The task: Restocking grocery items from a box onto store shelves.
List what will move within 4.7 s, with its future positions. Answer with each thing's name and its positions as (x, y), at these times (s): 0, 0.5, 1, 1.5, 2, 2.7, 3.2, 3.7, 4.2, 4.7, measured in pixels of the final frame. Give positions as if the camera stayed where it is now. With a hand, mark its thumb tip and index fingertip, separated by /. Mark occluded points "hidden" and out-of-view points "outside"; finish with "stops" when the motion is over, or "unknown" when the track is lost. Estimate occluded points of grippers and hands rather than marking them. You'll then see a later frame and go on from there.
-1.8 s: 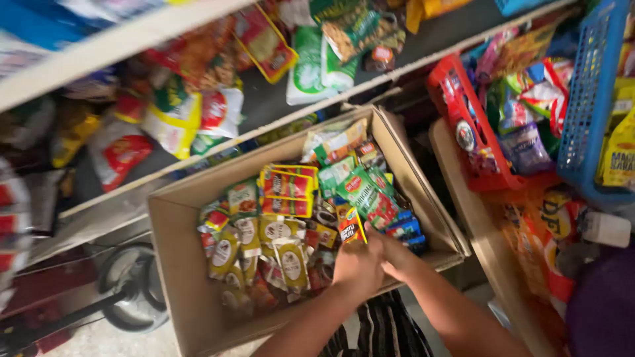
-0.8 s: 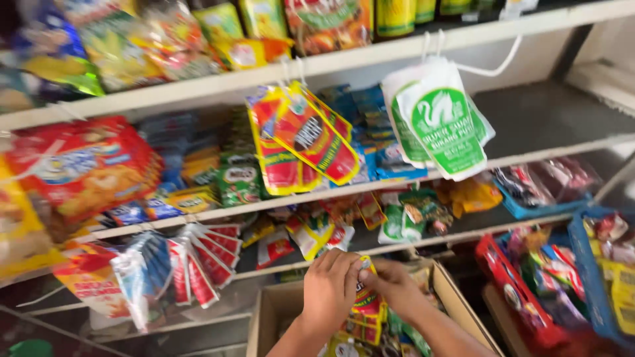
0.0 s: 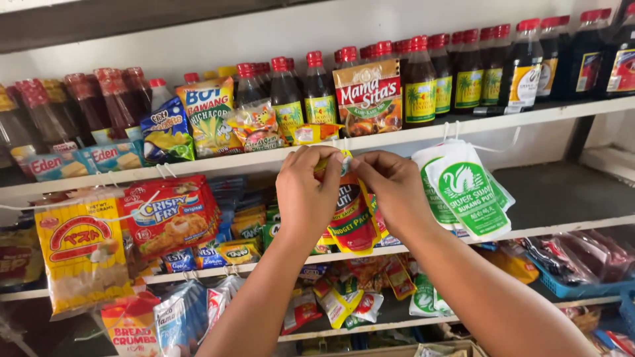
red and yellow Datu Puti pouch: (349, 206) (349, 204) (343, 211) (350, 200) (321, 205) stops
left hand: (339, 157)/(333, 155) (336, 152)/(332, 153) (337, 165)/(335, 166) (341, 162)/(333, 154) (398, 295)/(405, 289) outside outside outside outside outside
right hand: (356, 164)/(350, 167) (353, 160)/(349, 163) (354, 189)/(356, 167) (351, 211)/(353, 177) (411, 293)/(398, 267) outside outside outside outside outside

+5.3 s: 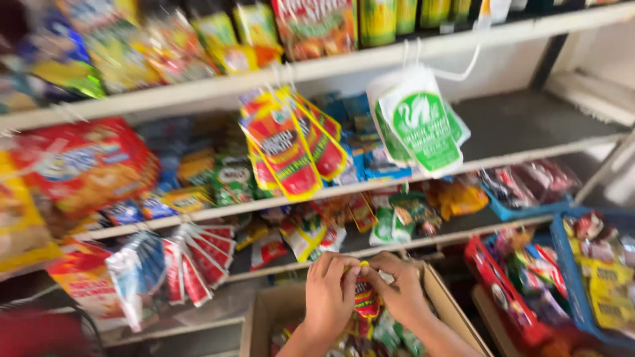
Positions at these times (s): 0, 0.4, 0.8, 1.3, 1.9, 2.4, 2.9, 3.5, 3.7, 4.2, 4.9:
red and yellow Datu Puti pouch: (365, 295) (316, 211) (284, 147) (293, 156) (300, 153) (291, 158) stops
red and yellow Datu Puti pouch: outside outside outside outside outside outside outside outside outside (368, 351) (308, 260)
left hand: (355, 269)/(353, 264) (289, 159)/(281, 155) (254, 78)/(249, 81) (268, 93)/(262, 92) (290, 148)/(285, 121) (355, 258)/(369, 246) outside outside outside outside/(363, 349) (288, 231)/(287, 228)
right hand: (366, 273)/(364, 271) (315, 157)/(314, 154) (280, 85)/(277, 91) (294, 104)/(289, 107) (304, 103)/(312, 103) (374, 219)/(375, 219) outside/(385, 355) outside outside (371, 325)/(367, 325) (322, 226)/(320, 223)

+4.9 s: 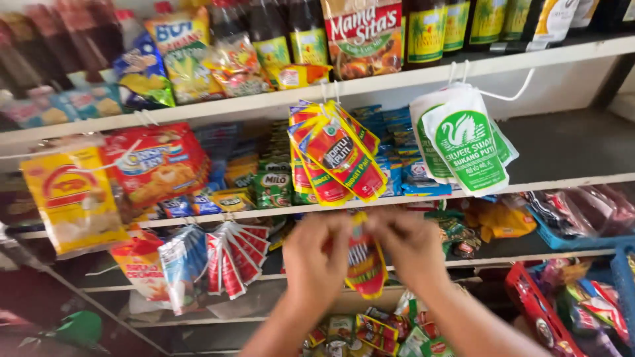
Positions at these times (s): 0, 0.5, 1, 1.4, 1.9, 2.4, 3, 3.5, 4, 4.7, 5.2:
red and yellow Datu Puti pouch: (362, 256) (317, 153) (320, 157) (347, 146) (348, 156) (321, 158) stops
red and yellow Datu Puti pouch: hidden hidden hidden hidden hidden outside outside outside outside (387, 339) (361, 284)
left hand: (346, 228)/(345, 225) (299, 90)/(294, 88) (300, 97)/(295, 100) (319, 114)/(306, 98) (336, 142)/(327, 122) (368, 233)/(366, 217) outside outside outside (375, 320)/(360, 294) (344, 257)/(345, 252)
right hand: (373, 225)/(370, 222) (327, 98)/(324, 100) (324, 105)/(319, 106) (331, 96)/(338, 99) (337, 103)/(342, 101) (389, 198)/(392, 195) outside outside outside (388, 324)/(382, 324) (356, 263)/(353, 260)

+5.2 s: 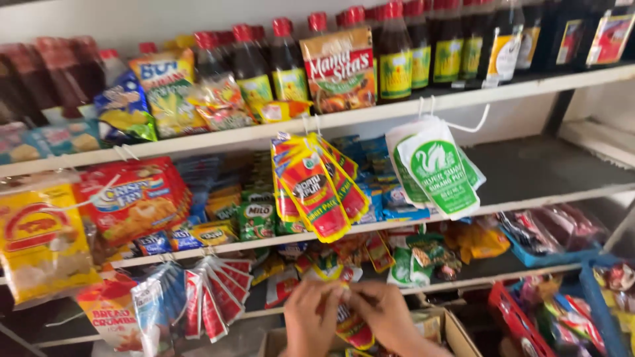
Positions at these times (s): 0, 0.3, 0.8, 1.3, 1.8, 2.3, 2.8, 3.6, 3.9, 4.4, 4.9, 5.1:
red and yellow Datu Puti pouch: (351, 319) (330, 234) (317, 178) (302, 198) (308, 197) (277, 226) stops
red and yellow Datu Puti pouch: outside outside outside outside outside outside outside (378, 356) outside outside outside outside
left hand: (335, 290)/(337, 285) (310, 192)/(311, 185) (295, 119)/(293, 117) (301, 143)/(300, 138) (312, 180)/(304, 163) (398, 320)/(404, 317) outside outside outside outside outside outside
right hand: (347, 297)/(343, 294) (329, 196)/(326, 194) (315, 128)/(310, 130) (317, 157)/(317, 159) (343, 185)/(352, 185) (409, 302)/(410, 309) outside outside outside outside (393, 342)/(385, 345) (383, 334)/(375, 339)

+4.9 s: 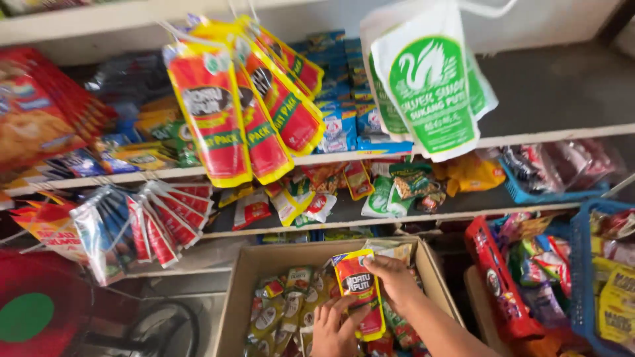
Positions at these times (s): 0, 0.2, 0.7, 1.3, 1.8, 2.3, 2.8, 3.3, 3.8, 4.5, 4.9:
red and yellow Datu Puti pouch: (360, 294) (353, 280) (292, 234) (257, 133) (267, 120) (280, 125) (281, 115) stops
red and yellow Datu Puti pouch: hidden hidden hidden hidden hidden hidden (353, 334) (353, 334) (348, 337) (343, 352) (329, 332)
left hand: (355, 324)/(366, 308) (340, 319)/(349, 306) (241, 213)/(231, 197) (175, 41)/(176, 49) (206, 29)/(199, 40) (252, 116)/(238, 84) (318, 254)/(330, 249) (350, 346)/(347, 342) outside/(340, 354) outside (297, 333)/(301, 317)
right hand: (368, 261)/(359, 263) (357, 253)/(348, 257) (287, 200)/(294, 204) (240, 50)/(243, 48) (262, 39)/(262, 39) (271, 52)/(278, 50) (383, 223)/(384, 223) (376, 349)/(374, 347) outside (356, 328)/(352, 333) (334, 305)/(326, 308)

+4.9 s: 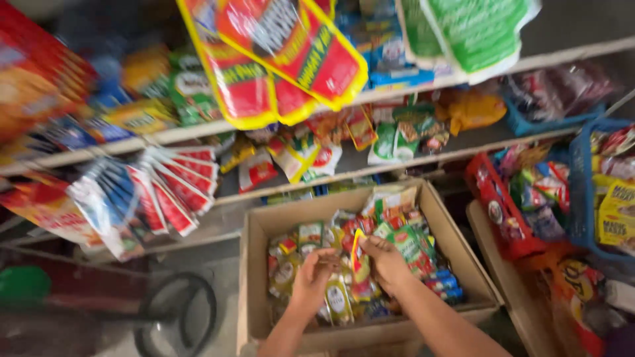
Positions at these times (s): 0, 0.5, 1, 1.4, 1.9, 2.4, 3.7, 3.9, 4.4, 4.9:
red and yellow Datu Puti pouch: (360, 263) (323, 260) (281, 108) (257, 56) (275, 74) (278, 74) hidden hidden hidden hidden
olive-yellow patis pouch: (337, 300) hidden hidden hidden hidden hidden (339, 320) (365, 310) (382, 309) (382, 309)
left hand: (332, 267)/(334, 253) (305, 235)/(305, 228) outside outside outside outside (341, 331)/(327, 315) (360, 327)/(354, 318) (363, 293)/(366, 283) (332, 322)/(337, 312)
right hand: (362, 239)/(354, 243) (310, 206)/(296, 197) outside outside outside (307, 43)/(310, 24) (377, 333)/(380, 325) (378, 332)/(379, 319) stops

